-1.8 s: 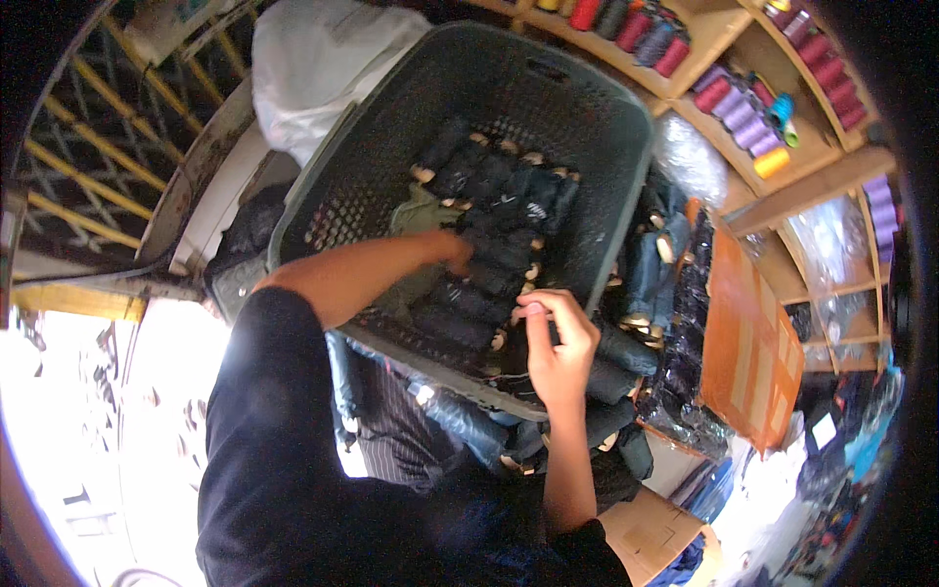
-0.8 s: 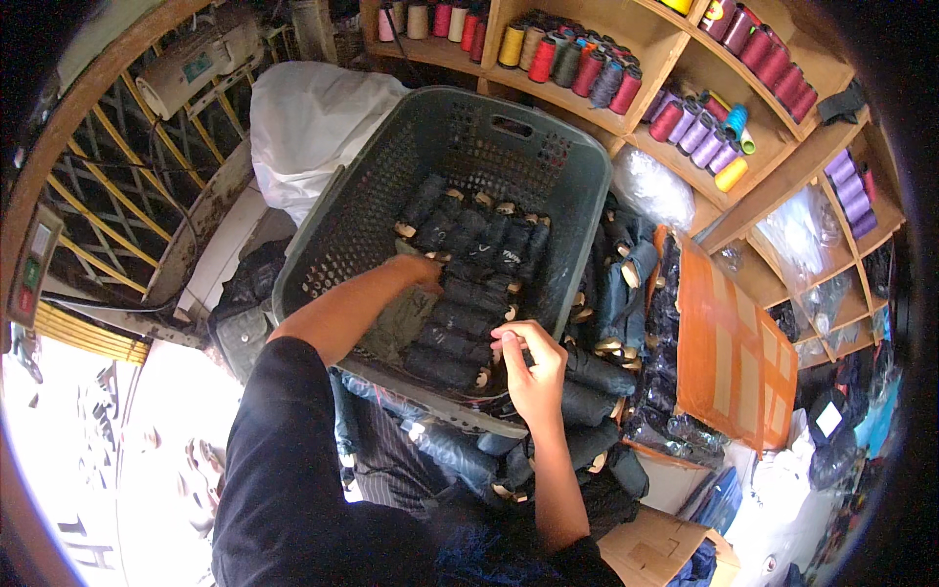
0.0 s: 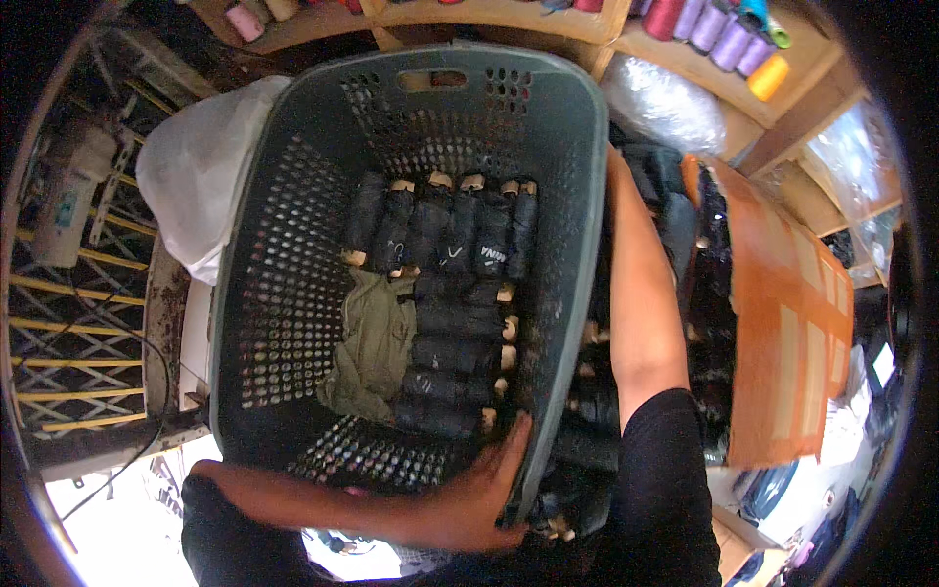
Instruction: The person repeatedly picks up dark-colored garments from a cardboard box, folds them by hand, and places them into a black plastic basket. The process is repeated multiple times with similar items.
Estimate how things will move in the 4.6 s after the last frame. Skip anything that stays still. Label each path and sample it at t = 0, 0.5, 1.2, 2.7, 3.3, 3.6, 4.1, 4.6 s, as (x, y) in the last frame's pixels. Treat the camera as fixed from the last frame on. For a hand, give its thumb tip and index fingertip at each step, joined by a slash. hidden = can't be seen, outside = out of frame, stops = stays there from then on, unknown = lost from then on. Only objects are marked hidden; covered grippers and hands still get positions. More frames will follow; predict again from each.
dark plastic laundry basket: (411, 286) (425, 245) (388, 404) (654, 586) stops
open brown cardboard box: (745, 555) (745, 555) (745, 555) outside outside outside stops
left hand: (531, 522)/(519, 417) (517, 517)/(503, 405) (515, 484)/(513, 388) outside/(640, 574) outside/(628, 579) stops
right hand: (569, 139)/(573, 140) (549, 157)/(559, 157) (675, 257)/(672, 260) outside outside outside outside outside

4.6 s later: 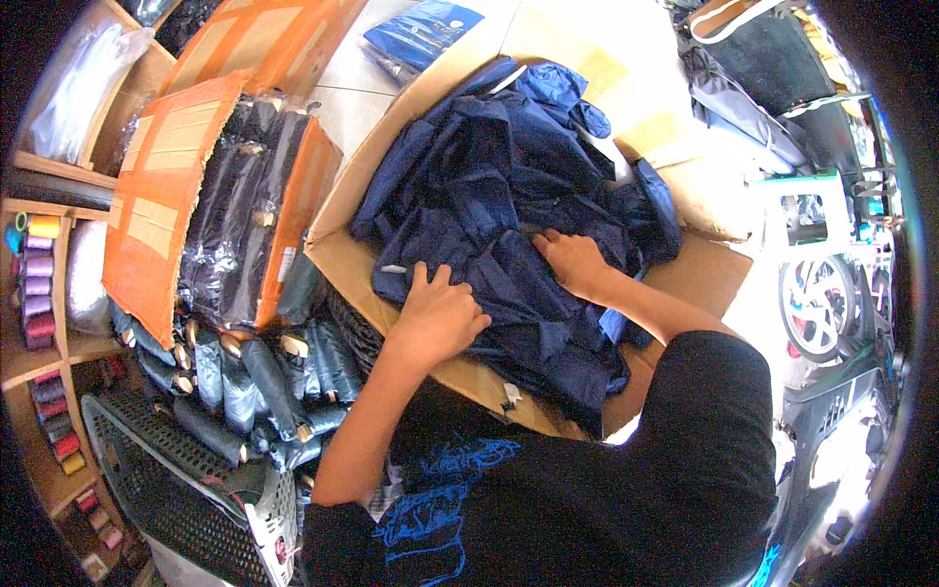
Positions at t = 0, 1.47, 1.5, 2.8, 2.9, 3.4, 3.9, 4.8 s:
pile of navy fabric sleeves: (514, 232) (516, 229) (517, 230) (541, 254) (541, 254) (532, 226) (540, 247) (530, 232)
bunch of grey-green fabric sleeves: hidden (509, 257) (510, 259) (431, 216) (420, 209) (447, 222) (468, 235) (457, 254)
left hand: (486, 321)/(469, 319) (476, 294)/(463, 257) (476, 294)/(464, 257) (434, 237)/(437, 208) (424, 227)/(433, 204) (438, 230)/(449, 209) (447, 258)/(456, 228) (437, 267)/(456, 240)
right hand: (557, 260)/(546, 249) (532, 266)/(522, 246) (532, 272)/(524, 253) (572, 212)/(511, 183) (605, 174)/(532, 157) (566, 250)/(550, 233) (556, 162)/(535, 155) (564, 261)/(563, 238)

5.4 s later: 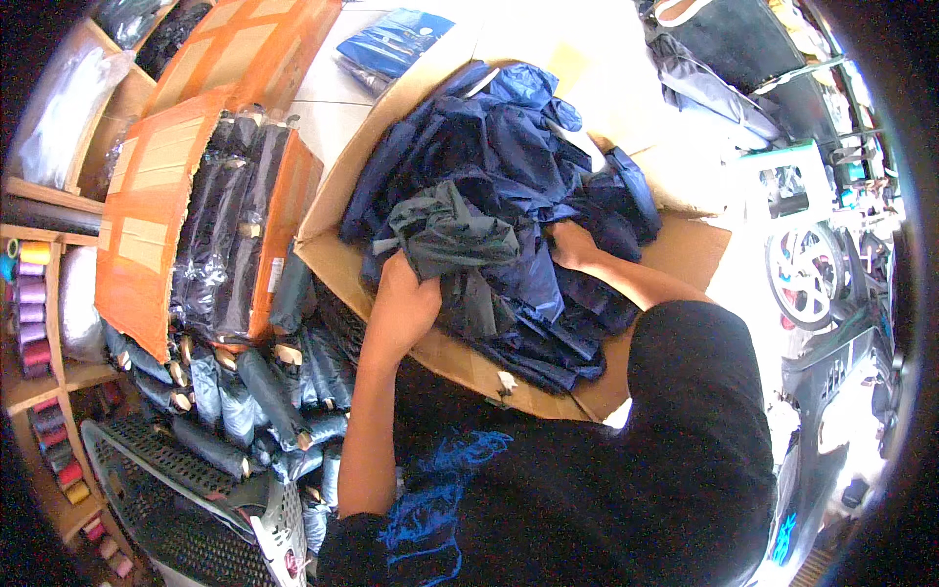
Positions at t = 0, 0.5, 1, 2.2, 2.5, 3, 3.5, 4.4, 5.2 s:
bunch of grey-green fabric sleeves: (452, 249) (445, 258) (405, 241) (413, 245) (426, 242) (436, 241) (431, 249) (438, 248) (468, 199)
grey-green fabric sleeve: hidden (586, 218) (560, 134) hidden hidden hidden hidden hidden hidden
left hand: (429, 265)/(451, 236) (419, 277)/(437, 249) (404, 251)/(398, 219) (428, 245)/(403, 219) (443, 243)/(419, 217) (451, 246)/(428, 224) (443, 257)/(420, 236) (452, 256)/(430, 234) (484, 209)/(448, 178)
right hand: (552, 249)/(548, 239) (602, 198)/(582, 178) (586, 114)/(583, 99) (555, 257)/(557, 253) (562, 242)/(570, 234) (566, 235)/(560, 210) (576, 190)/(579, 194) (520, 222)/(513, 220) (596, 157)/(580, 144)

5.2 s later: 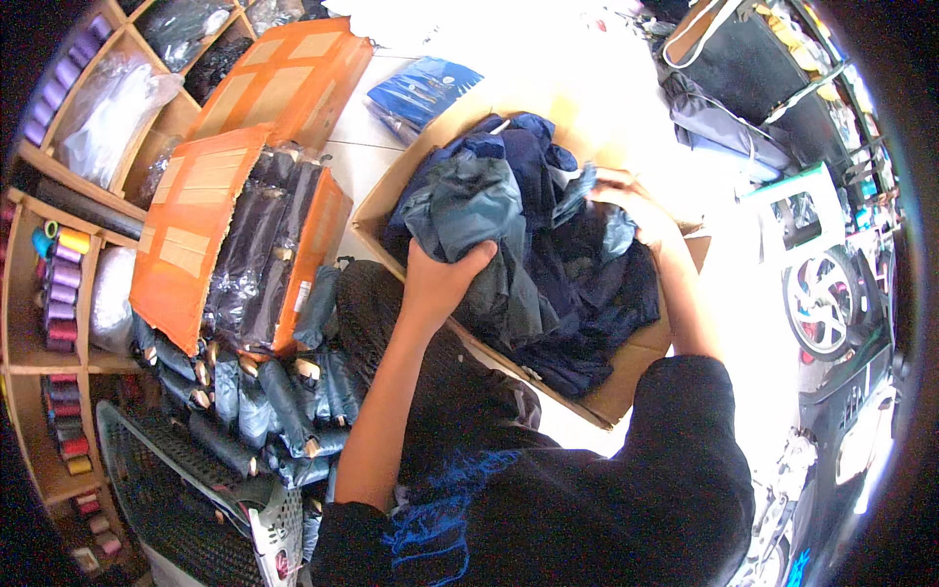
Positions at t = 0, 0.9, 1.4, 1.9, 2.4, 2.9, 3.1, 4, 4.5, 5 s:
bunch of grey-green fabric sleeves: (472, 235) (360, 496) (371, 506) (354, 519) stops
grey-green fabric sleeve: (594, 213) (382, 406) (401, 395) (396, 393) (396, 393) (396, 393) (396, 393) (396, 393) hidden hidden
grey-blue umbrella sleeve: hidden hidden hidden hidden hidden (588, 205) (373, 365) (333, 534) (206, 561) (162, 462)
left hand: (483, 242)/(454, 216) (383, 512)/(365, 501) (383, 523)/(358, 517) (344, 516)/(316, 506) (332, 543)/(317, 539) (332, 559)/(328, 553) (317, 546)/(311, 535) (322, 551)/(321, 549) (215, 577)/(218, 582) (233, 486)/(232, 482)
right hand: (591, 195)/(578, 184) (366, 377)/(365, 374) (377, 356)/(377, 343) (589, 194)/(581, 194) (559, 256)/(553, 201) (605, 163)/(589, 141) (429, 293)/(410, 284) (333, 512)/(314, 508) (212, 517)/(194, 506) (175, 440)/(172, 430)

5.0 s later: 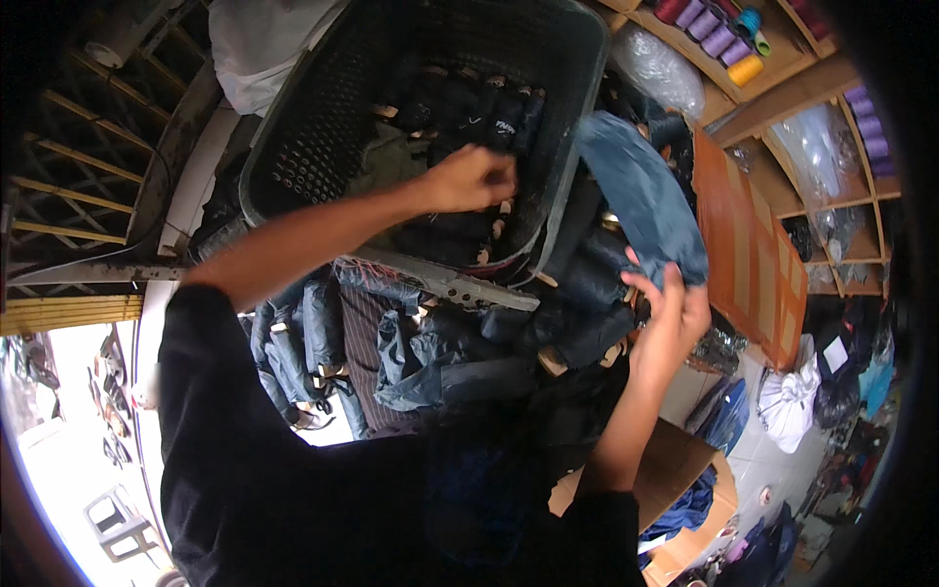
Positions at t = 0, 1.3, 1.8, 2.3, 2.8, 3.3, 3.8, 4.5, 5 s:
grey-blue umbrella sleeve: (643, 198) (604, 304) (601, 283) (617, 329) (600, 356) (623, 353) (608, 344) (609, 351) (621, 352)
folded grey-blue umbrella: hidden (621, 182) (581, 446) (581, 428) (592, 430) (597, 436) (591, 432) (578, 441) (583, 444)
left hand: (499, 209)/(500, 206) (558, 246)/(572, 174) (537, 311)/(567, 301) (590, 364)/(599, 359) (578, 395)/(581, 391) (580, 396)/(586, 393) (584, 393)/(587, 372) (592, 409)/(595, 374) (596, 411)/(602, 382)
right hand: (675, 264)/(669, 245) (641, 374)/(621, 343) (615, 423)/(587, 410) (579, 429)/(601, 375) (587, 421)/(615, 392) (595, 419)/(631, 399) (595, 414)/(624, 396) (582, 418)/(605, 406) (587, 419)/(605, 414)

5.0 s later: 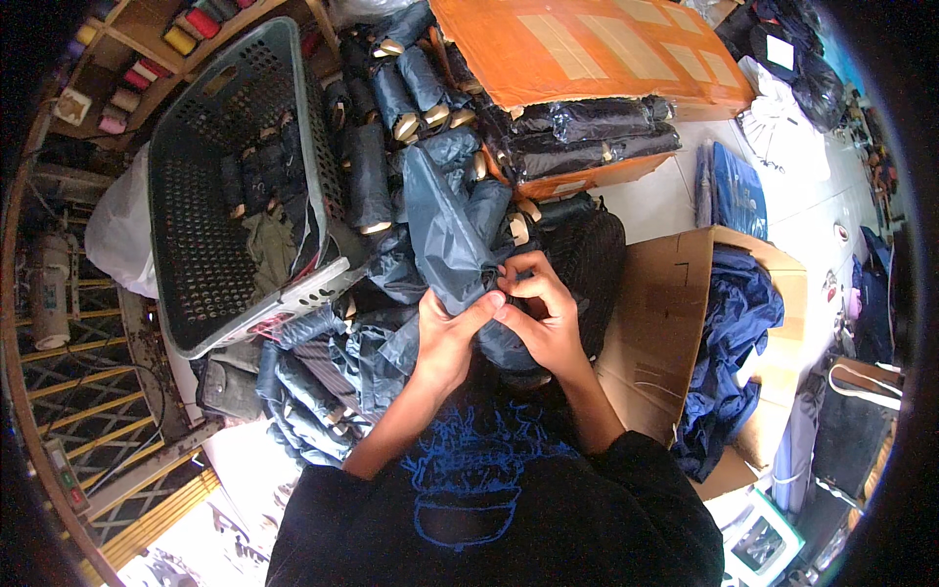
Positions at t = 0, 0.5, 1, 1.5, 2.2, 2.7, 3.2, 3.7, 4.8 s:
grey-blue umbrella sleeve: (445, 232) (427, 237) (425, 213) (438, 234) (422, 231) (351, 267) (404, 202) (363, 235) (373, 239)
folded grey-blue umbrella: (506, 338) (500, 342) (502, 336) (480, 358) (474, 336) (451, 315) (464, 309) (436, 305) (417, 284)
left hand: (492, 299)/(483, 267) (483, 294)/(466, 273) (476, 299)/(460, 264) (460, 317)/(459, 303) (435, 314)/(442, 274) (422, 284)/(425, 273) (427, 291)/(430, 254) (439, 281)/(444, 263) (455, 303)/(451, 270)
right hand: (490, 311)/(504, 293) (482, 315)/(491, 298) (485, 310)/(498, 277) (475, 330)/(481, 320) (457, 349)/(470, 299) (453, 340)/(479, 281) (459, 326)/(471, 269) (441, 320)/(455, 267) (454, 325)/(447, 332)

